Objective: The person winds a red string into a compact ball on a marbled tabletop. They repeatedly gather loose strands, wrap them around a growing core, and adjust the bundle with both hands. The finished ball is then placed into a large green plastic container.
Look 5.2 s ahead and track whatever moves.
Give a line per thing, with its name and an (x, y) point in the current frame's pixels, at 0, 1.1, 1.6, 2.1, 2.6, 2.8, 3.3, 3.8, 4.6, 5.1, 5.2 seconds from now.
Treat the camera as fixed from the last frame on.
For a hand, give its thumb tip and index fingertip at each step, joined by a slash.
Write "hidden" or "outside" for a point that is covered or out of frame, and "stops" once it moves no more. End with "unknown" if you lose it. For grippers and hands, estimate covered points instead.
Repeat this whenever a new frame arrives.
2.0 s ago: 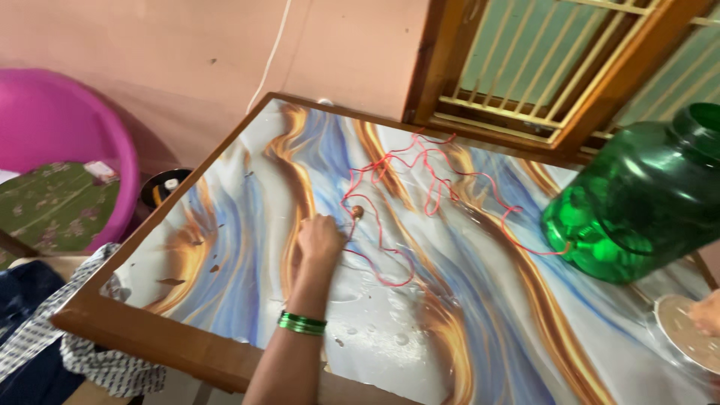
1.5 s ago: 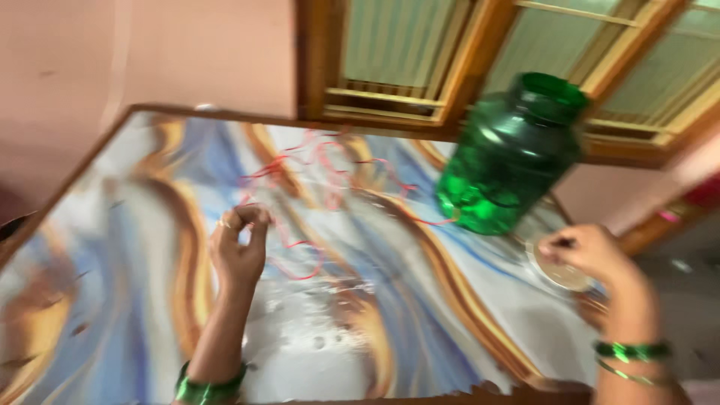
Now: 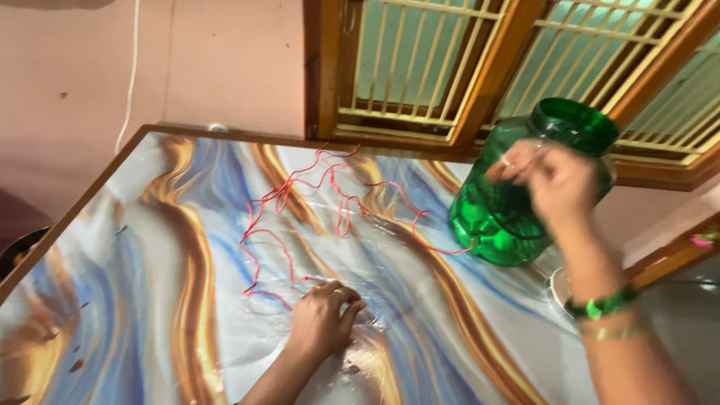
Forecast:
red string: (309, 214) (322, 216) (314, 226) (328, 225) (335, 237) (328, 245) (328, 249) (333, 260) (319, 242) (328, 265) (339, 269)
left hand: (363, 303)/(358, 300) (351, 296)/(339, 297) (365, 314)/(364, 308) (365, 299)/(365, 290) (251, 245)/(247, 241) (194, 241)/(199, 237) (244, 246)/(245, 242) (371, 292)/(365, 294) (296, 269)/(270, 282) (377, 306)/(364, 312) (383, 311)/(373, 313)

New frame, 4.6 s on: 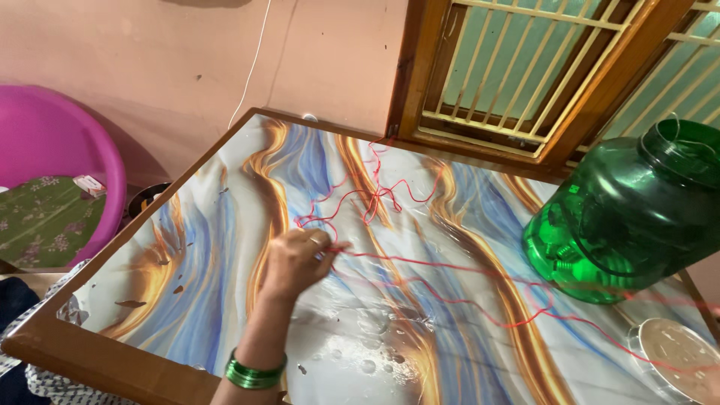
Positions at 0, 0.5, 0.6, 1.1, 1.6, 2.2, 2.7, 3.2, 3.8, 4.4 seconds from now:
red string: (380, 231) (384, 254) (395, 260) (380, 236) (382, 250) (396, 257) (411, 262) (408, 289) (411, 303) (410, 294)
left hand: (356, 246)/(332, 252) (425, 303)/(411, 306) (430, 310)/(419, 310) (327, 218)/(319, 212) (247, 210)/(243, 211) (392, 281)/(401, 256) (352, 247)/(364, 234) (214, 233)/(199, 224) (299, 218)/(302, 202) (373, 289)/(375, 286)
right hand: (654, 302)/(652, 306) (528, 298)/(526, 285) (457, 325)/(461, 302) (500, 331)/(497, 332) (680, 315)/(666, 319) (479, 296)/(495, 270) (532, 322)/(522, 314) (661, 316)/(661, 313) (468, 298)/(479, 270) (493, 302)/(484, 301)

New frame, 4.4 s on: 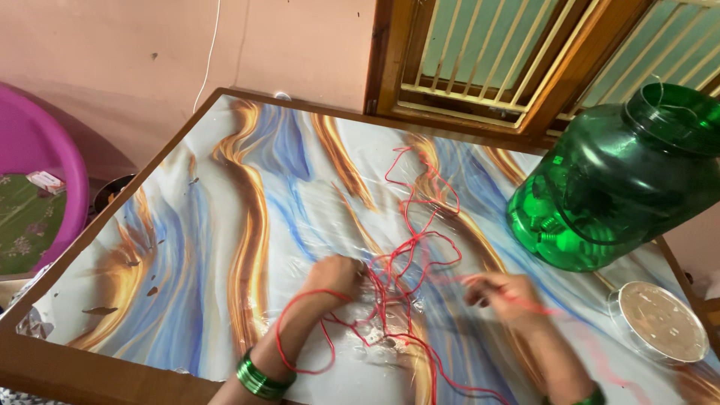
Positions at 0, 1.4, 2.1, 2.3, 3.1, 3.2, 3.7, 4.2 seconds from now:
red string: (396, 281) (381, 289) (380, 284) (386, 281) (378, 284) (378, 290) (384, 283) (390, 280)
left hand: (358, 279)/(360, 276) (313, 242)/(299, 213) (297, 227)/(287, 231) (286, 220)/(276, 226) (237, 203)/(241, 204) (262, 195)/(269, 191) (370, 231)/(381, 228) (279, 216)/(264, 201)
right hand: (478, 283)/(469, 283) (434, 212)/(411, 191) (435, 205)/(412, 178) (431, 209)/(427, 203) (653, 279)/(660, 276) (628, 272)/(636, 264) (448, 258)/(448, 249) (657, 267)/(672, 243)

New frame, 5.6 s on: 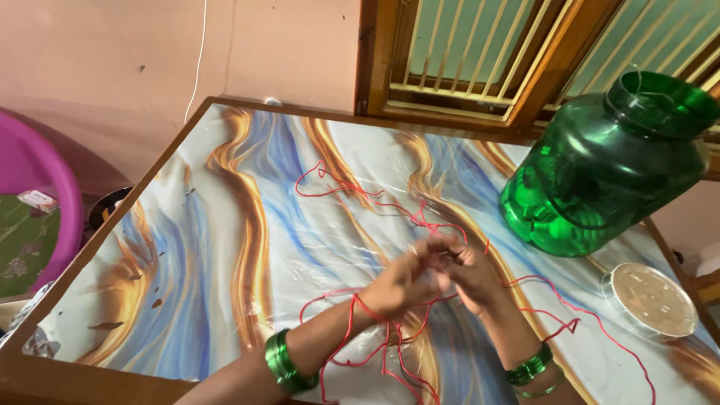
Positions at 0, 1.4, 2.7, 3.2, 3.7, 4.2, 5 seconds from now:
red string: (411, 281) (389, 247) (422, 258) (408, 262) (429, 245) (428, 233) (462, 248)
left hand: (445, 280)/(455, 245) (221, 207)/(228, 214) (429, 302)/(424, 309) (250, 175)/(267, 182) (366, 213)/(378, 220) (315, 196)/(320, 183) (410, 267)/(414, 284)
right hand: (434, 260)/(428, 253) (567, 255)/(573, 267) (563, 232)/(551, 216) (681, 270)/(639, 251) (376, 336)/(379, 276) (497, 268)/(486, 254) (461, 273)/(453, 268)

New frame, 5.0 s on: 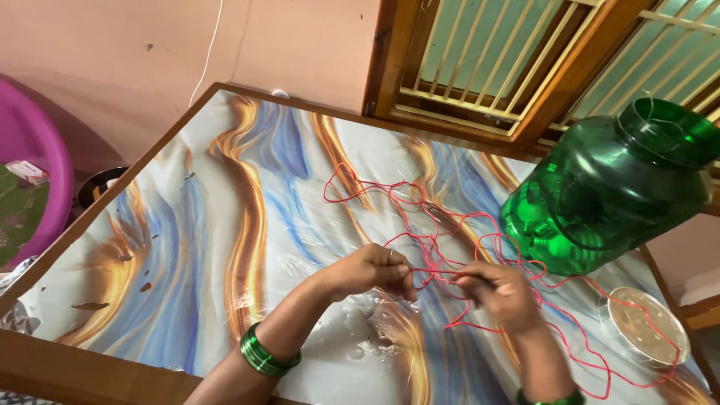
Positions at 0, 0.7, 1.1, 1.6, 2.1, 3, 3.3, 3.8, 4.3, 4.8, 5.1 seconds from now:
red string: (461, 253) (460, 249) (457, 256) (461, 253) (437, 251) (431, 274) (437, 274) (453, 279) (439, 276) (455, 281) (452, 280)
left hand: (408, 270)/(411, 287) (380, 220)/(385, 221) (408, 279)/(418, 277) (383, 225)/(393, 237) (395, 258)/(395, 257) (389, 230)/(396, 234) (403, 261)/(394, 259) (424, 303)/(417, 325) (403, 245)/(408, 246) (396, 258)/(382, 254) (351, 218)/(339, 217)
right hand: (458, 278)/(451, 272) (410, 292)/(401, 284) (476, 267)/(477, 260) (416, 288)/(406, 280) (457, 281)/(454, 271) (407, 301)/(401, 277) (462, 283)/(455, 275) (500, 258)/(486, 246) (419, 304)/(407, 292) (525, 256)/(518, 247) (538, 271)/(541, 245)

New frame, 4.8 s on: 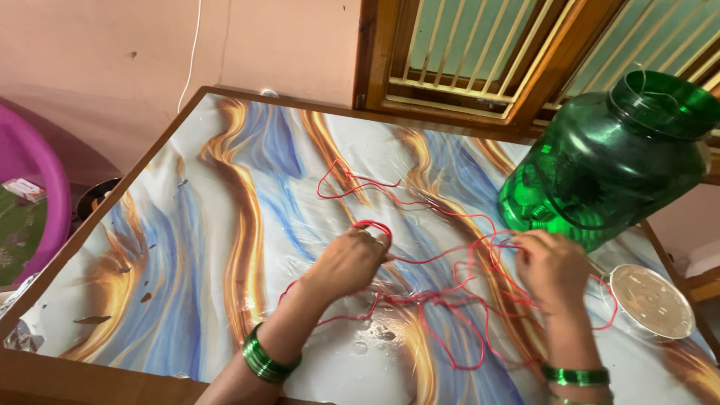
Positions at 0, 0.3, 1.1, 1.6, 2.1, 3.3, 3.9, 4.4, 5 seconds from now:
red string: (450, 276) (447, 275) (388, 242) (429, 245) (518, 263) (470, 277) (454, 252) (479, 261) (485, 254)
left hand: (391, 256)/(376, 252) (344, 218)/(332, 217) (283, 185)/(272, 193) (250, 190)/(240, 197) (207, 197)/(200, 209) (351, 212)/(348, 216) (345, 212)/(333, 218) (309, 191)/(296, 204) (322, 204)/(314, 210)
right hand: (520, 248)/(512, 239) (533, 262)/(535, 237) (380, 305)/(377, 258) (550, 280)/(535, 259) (670, 281)/(677, 258) (362, 253)/(355, 240) (427, 234)/(423, 229) (519, 245)/(510, 245) (581, 230)/(590, 229)

